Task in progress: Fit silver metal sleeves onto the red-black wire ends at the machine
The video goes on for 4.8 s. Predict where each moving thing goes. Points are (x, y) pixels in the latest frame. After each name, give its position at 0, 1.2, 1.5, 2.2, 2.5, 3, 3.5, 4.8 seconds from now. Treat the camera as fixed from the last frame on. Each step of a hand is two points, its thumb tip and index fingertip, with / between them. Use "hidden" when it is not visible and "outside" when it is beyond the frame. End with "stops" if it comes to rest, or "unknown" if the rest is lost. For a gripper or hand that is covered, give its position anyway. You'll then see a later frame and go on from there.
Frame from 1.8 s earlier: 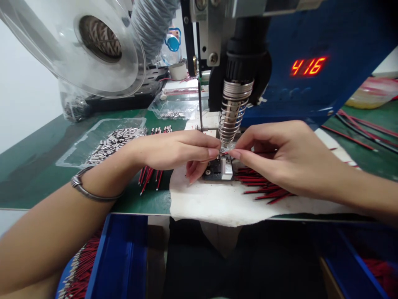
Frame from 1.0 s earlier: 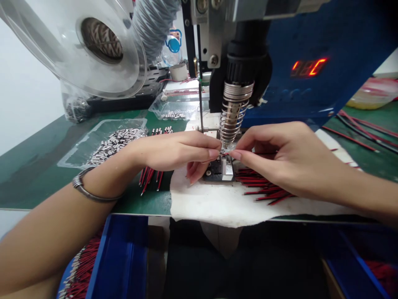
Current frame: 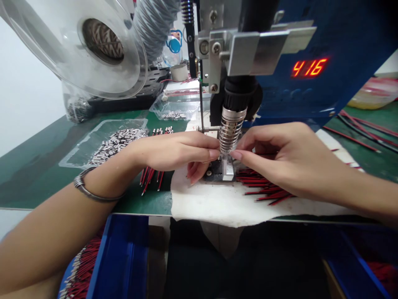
left hand: (223, 156)/(206, 173) (222, 158)/(203, 171) (223, 157)/(204, 169) (223, 157)/(207, 167) (224, 158)/(205, 167) (228, 171)/(199, 176) (227, 169)/(197, 177) (222, 162)/(199, 177)
right hand: (228, 156)/(239, 164) (229, 155)/(237, 164) (229, 155)/(237, 164) (229, 154)/(236, 164) (230, 154)/(237, 163) (238, 157)/(237, 164) stops

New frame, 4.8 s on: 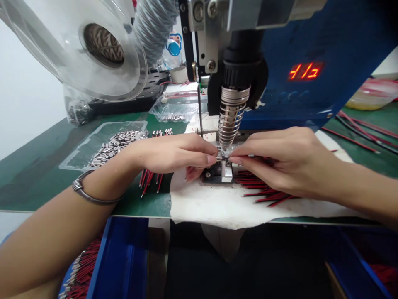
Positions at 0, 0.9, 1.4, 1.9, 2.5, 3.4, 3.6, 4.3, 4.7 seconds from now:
left hand: (221, 163)/(198, 179) (218, 172)/(195, 177) (212, 177)/(198, 173) (213, 179)/(199, 175) (214, 179)/(197, 173) (220, 167)/(194, 176) (220, 167)/(193, 176) (190, 138)/(182, 144) (195, 139)/(187, 142)
right hand: (236, 158)/(235, 166) (238, 157)/(235, 162) (243, 155)/(245, 162) (246, 154)/(243, 168) (243, 158)/(241, 167) (238, 157)/(230, 165) (240, 156)/(231, 165) (235, 157)/(230, 164) (235, 156)/(228, 161)

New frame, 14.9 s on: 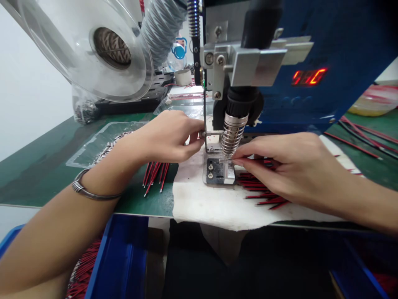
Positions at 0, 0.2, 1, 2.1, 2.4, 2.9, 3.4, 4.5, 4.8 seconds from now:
red-black wire: (240, 159) (240, 159) (240, 161) (239, 172) (240, 171) (239, 172) (240, 172) (249, 156) (249, 156)
silver metal sleeve: (224, 161) (223, 161) (223, 162) (227, 172) (227, 171) (228, 173) (228, 174) (223, 155) (223, 155)
right hand: (240, 158)/(229, 164) (239, 157)/(230, 161) (240, 160)/(230, 168) (246, 170)/(241, 180) (243, 170)/(240, 178) (243, 167)/(239, 175) (245, 164)/(241, 177) (241, 156)/(238, 159) (242, 156)/(240, 158)

